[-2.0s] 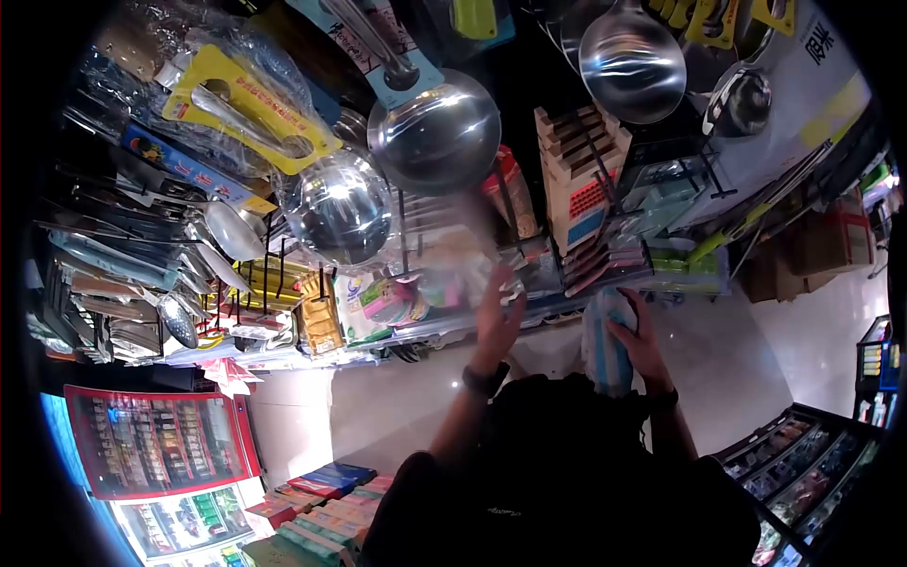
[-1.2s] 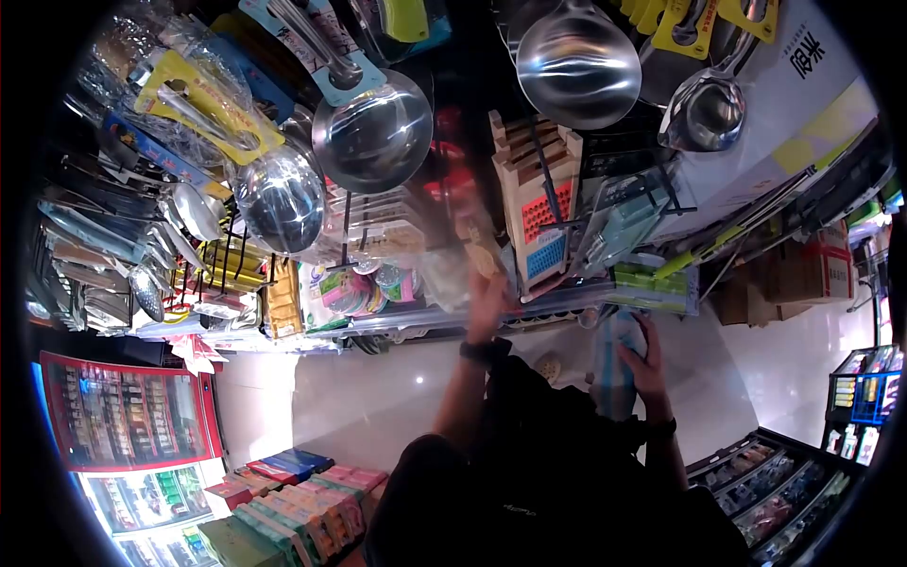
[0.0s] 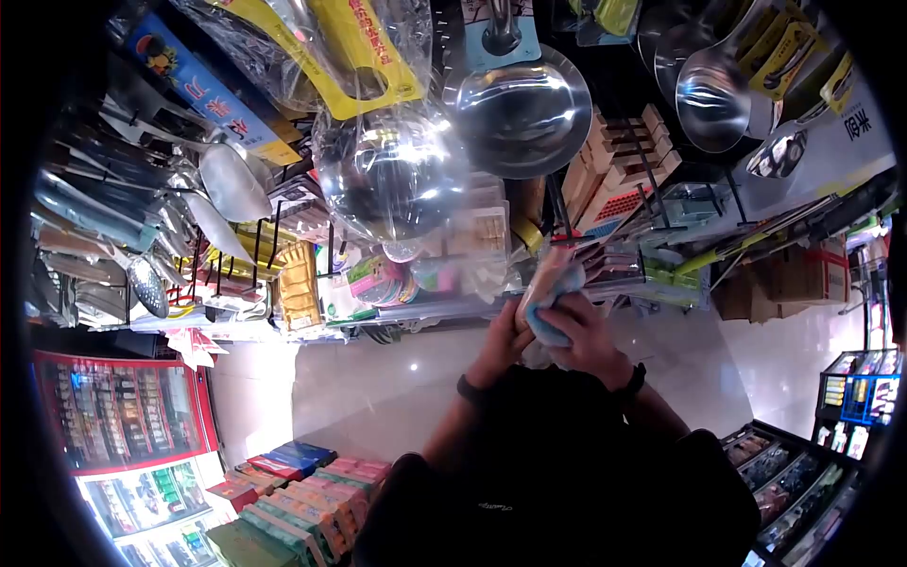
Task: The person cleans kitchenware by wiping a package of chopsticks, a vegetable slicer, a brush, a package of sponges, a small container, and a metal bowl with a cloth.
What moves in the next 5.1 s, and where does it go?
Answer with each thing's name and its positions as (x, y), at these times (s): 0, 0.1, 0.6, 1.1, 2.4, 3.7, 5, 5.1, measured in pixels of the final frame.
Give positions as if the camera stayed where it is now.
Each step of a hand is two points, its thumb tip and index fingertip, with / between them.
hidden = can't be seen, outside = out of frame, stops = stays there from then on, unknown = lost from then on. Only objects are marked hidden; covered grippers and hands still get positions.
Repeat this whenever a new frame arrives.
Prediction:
blue and white striped cloth: (556, 309) (552, 330) (557, 352) (587, 356) (618, 316) (611, 352) (632, 328) (633, 328)
red-topped package of chopsticks: (546, 281) (552, 292) (550, 303) (598, 325) (673, 355) (662, 308) (554, 266) (554, 264)
left hand: (539, 325)/(530, 300) (534, 326)/(528, 300) (538, 365)/(551, 341) (552, 362)/(572, 344) (614, 349)/(613, 333) (598, 346)/(590, 331) (544, 308)/(536, 312) (544, 309)/(536, 312)
right hand: (548, 343)/(542, 311) (551, 356)/(541, 322) (551, 347)/(572, 315) (590, 342)/(597, 305) (630, 332)/(618, 293) (615, 343)/(611, 311) (634, 325)/(632, 288) (634, 326)/(631, 289)

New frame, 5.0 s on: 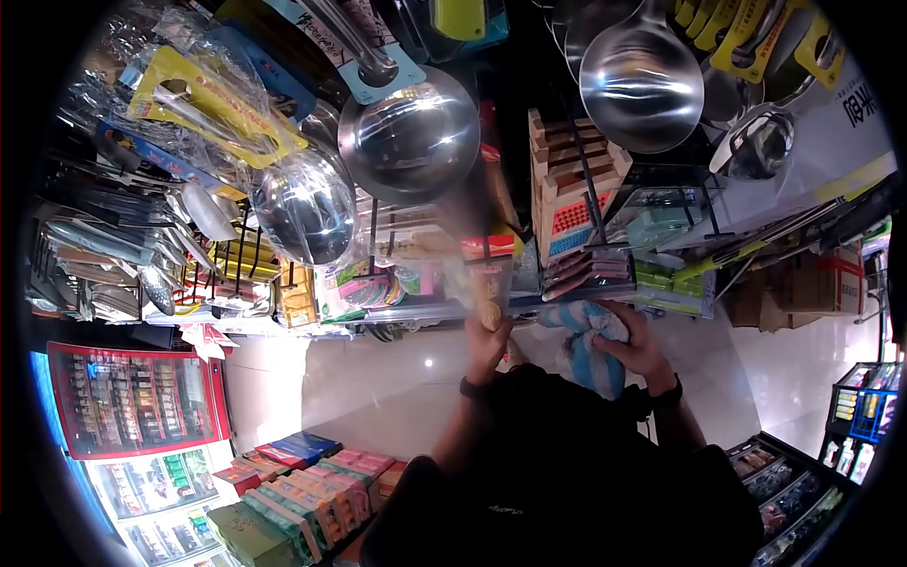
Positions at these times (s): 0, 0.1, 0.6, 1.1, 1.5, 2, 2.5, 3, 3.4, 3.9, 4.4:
blue and white striped cloth: (591, 344) (591, 344) (592, 345) (607, 346) (619, 348) (625, 348) (639, 346) (665, 346) (683, 343) (688, 346) (707, 337)
red-topped package of chopsticks: (490, 281) (491, 279) (490, 264) (493, 206) (497, 199) (511, 186) stops
teal vegetable slicer on black card: (656, 220) (656, 220) (656, 220) (656, 220) (656, 220) (656, 220) (656, 220) (656, 220) (665, 230) (668, 259) (659, 307)
left hand: (509, 318)/(501, 320) (508, 318)/(501, 321) (505, 311)/(500, 310) (507, 257)/(509, 261) (519, 252)/(506, 237) (546, 272)/(531, 246) (552, 288)/(547, 266) (622, 263)/(598, 226) (647, 274)/(625, 246) (639, 301)/(620, 268) (615, 344)/(612, 306)
right hand: (593, 342)/(594, 302) (593, 343)/(592, 303) (594, 344)/(594, 304) (608, 347)/(611, 307) (620, 349)/(626, 311) (627, 347)/(634, 312) (643, 347)/(650, 309) (671, 345)/(677, 309) (689, 341)/(690, 307) (694, 346)/(694, 311) (710, 354)/(735, 327)

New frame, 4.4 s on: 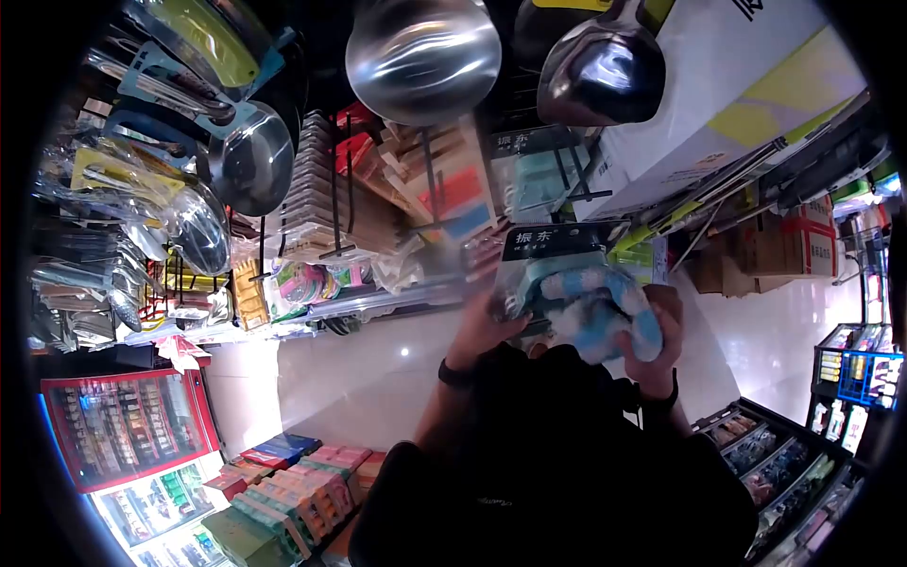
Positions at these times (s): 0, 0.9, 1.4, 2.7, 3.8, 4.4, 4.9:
blue and white striped cloth: (602, 312) (586, 321) (510, 354) (576, 397) (538, 386) (602, 367) hidden
teal vegetable slicer on black card: (553, 281) (517, 294) (406, 299) (475, 412) (472, 454) (558, 386) (615, 365)
left hand: (525, 322)/(518, 282) (493, 335)/(488, 293) (433, 347)/(429, 314) (463, 390)/(492, 381) (497, 383)/(526, 391) (506, 382)/(521, 348) (554, 376)/(558, 334)
right hand: (612, 330)/(635, 299) (595, 336)/(619, 323) (515, 368)/(513, 337) (578, 415)/(556, 379) (578, 436)/(541, 412) (610, 375)/(584, 344) (623, 365)/(594, 337)

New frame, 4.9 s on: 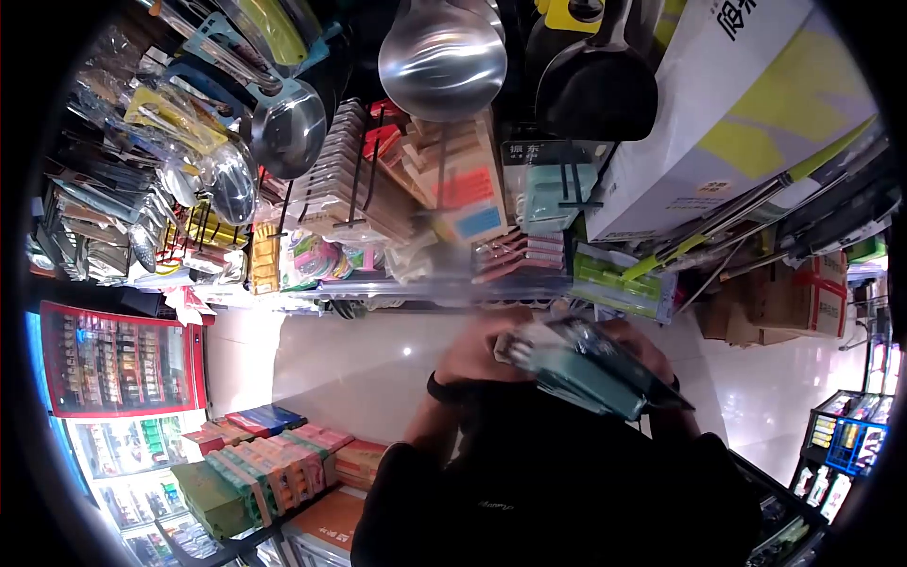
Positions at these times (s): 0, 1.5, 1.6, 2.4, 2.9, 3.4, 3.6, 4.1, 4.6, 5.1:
blue and white striped cloth: hidden (611, 287) (589, 287) (589, 336) (593, 289) (609, 305) (601, 290) (596, 299) (616, 321) (615, 343)
teal vegetable slicer on black card: (584, 369) (559, 294) (546, 295) (520, 276) (535, 264) (560, 284) (555, 264) (549, 268) (559, 286) (523, 292)
left hand: (529, 376)/(540, 335) (536, 337)/(532, 306) (538, 336)/(533, 305) (525, 325)/(502, 284) (537, 331)/(516, 290) (545, 334)/(527, 290) (545, 337)/(530, 293) (546, 335)/(525, 290) (547, 334)/(532, 297) (528, 342)/(517, 294)
right hand: (599, 377)/(574, 345) (597, 322)/(596, 280) (582, 326)/(575, 288) (594, 340)/(598, 303) (579, 340)/(566, 317) (592, 340)/(597, 308) (581, 337)/(579, 304) (585, 352)/(572, 317) (601, 342)/(610, 320) (612, 338)/(623, 303)

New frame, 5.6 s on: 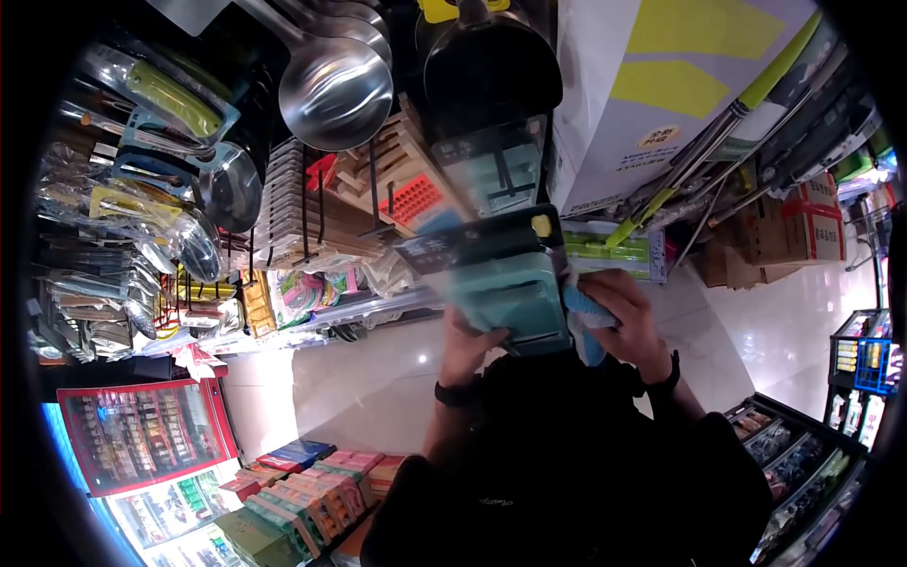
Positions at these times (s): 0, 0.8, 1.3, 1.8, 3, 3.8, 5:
blue and white striped cloth: (584, 315) (573, 308) (592, 283) (573, 309) (564, 255) (558, 298) (572, 299)
teal vegetable slicer on black card: (499, 286) (480, 284) (508, 288) (448, 281) (519, 277) (512, 254) (506, 230)
left hand: (505, 332)/(484, 286) (493, 336)/(472, 286) (509, 337)/(491, 289) (468, 325)/(450, 290) (531, 322)/(519, 288) (508, 300)/(486, 267) (512, 270)/(490, 242)
right hand: (590, 315)/(583, 284) (580, 329)/(566, 294) (595, 297)/(586, 255) (580, 333)/(565, 308) (554, 308)/(528, 283) (558, 332)/(534, 317) (585, 326)/(564, 301)

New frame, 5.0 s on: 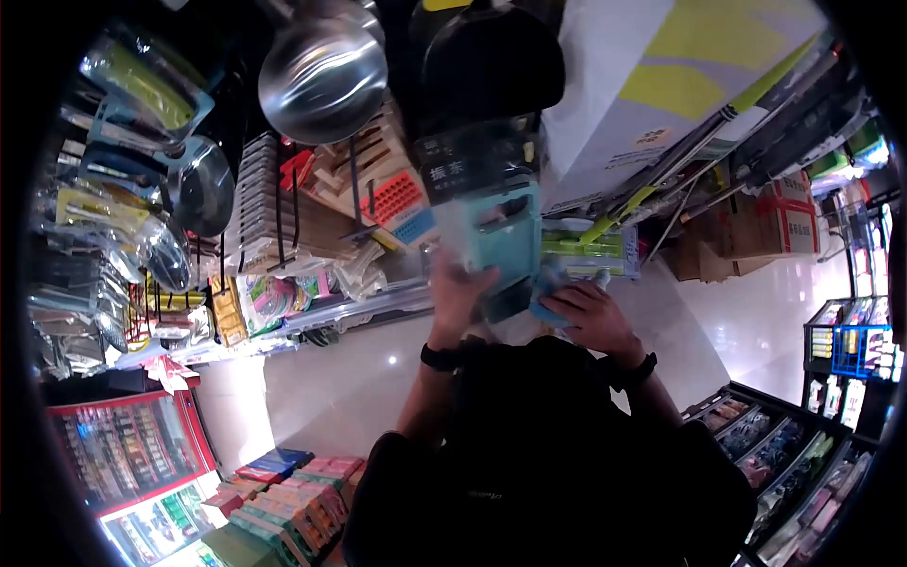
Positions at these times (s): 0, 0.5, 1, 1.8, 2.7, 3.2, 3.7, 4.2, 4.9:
blue and white striped cloth: (556, 298) (572, 299) (576, 306) (538, 307) (538, 313) (544, 311) (548, 308) (532, 303) (495, 339)
teal vegetable slicer on black card: (492, 230) (486, 193) stops
pink brush: hidden hidden hidden (450, 265) (453, 267) (456, 268) (480, 270) (473, 305) (499, 270)
left hand: (494, 271)/(471, 242) (483, 234)/(464, 216) (474, 232)/(453, 218) (442, 279)/(427, 270) (431, 276)/(438, 276) (441, 282)/(439, 279) (461, 297)/(460, 288) (446, 350)/(447, 345) (470, 349)/(475, 340)
right hand: (569, 325)/(548, 300) (581, 333)/(566, 306) (588, 335)/(574, 309) (562, 324)/(539, 305) (559, 327)/(537, 304) (564, 320)/(542, 299) (567, 315)/(544, 295) (551, 306)/(529, 279) (512, 366)/(481, 348)

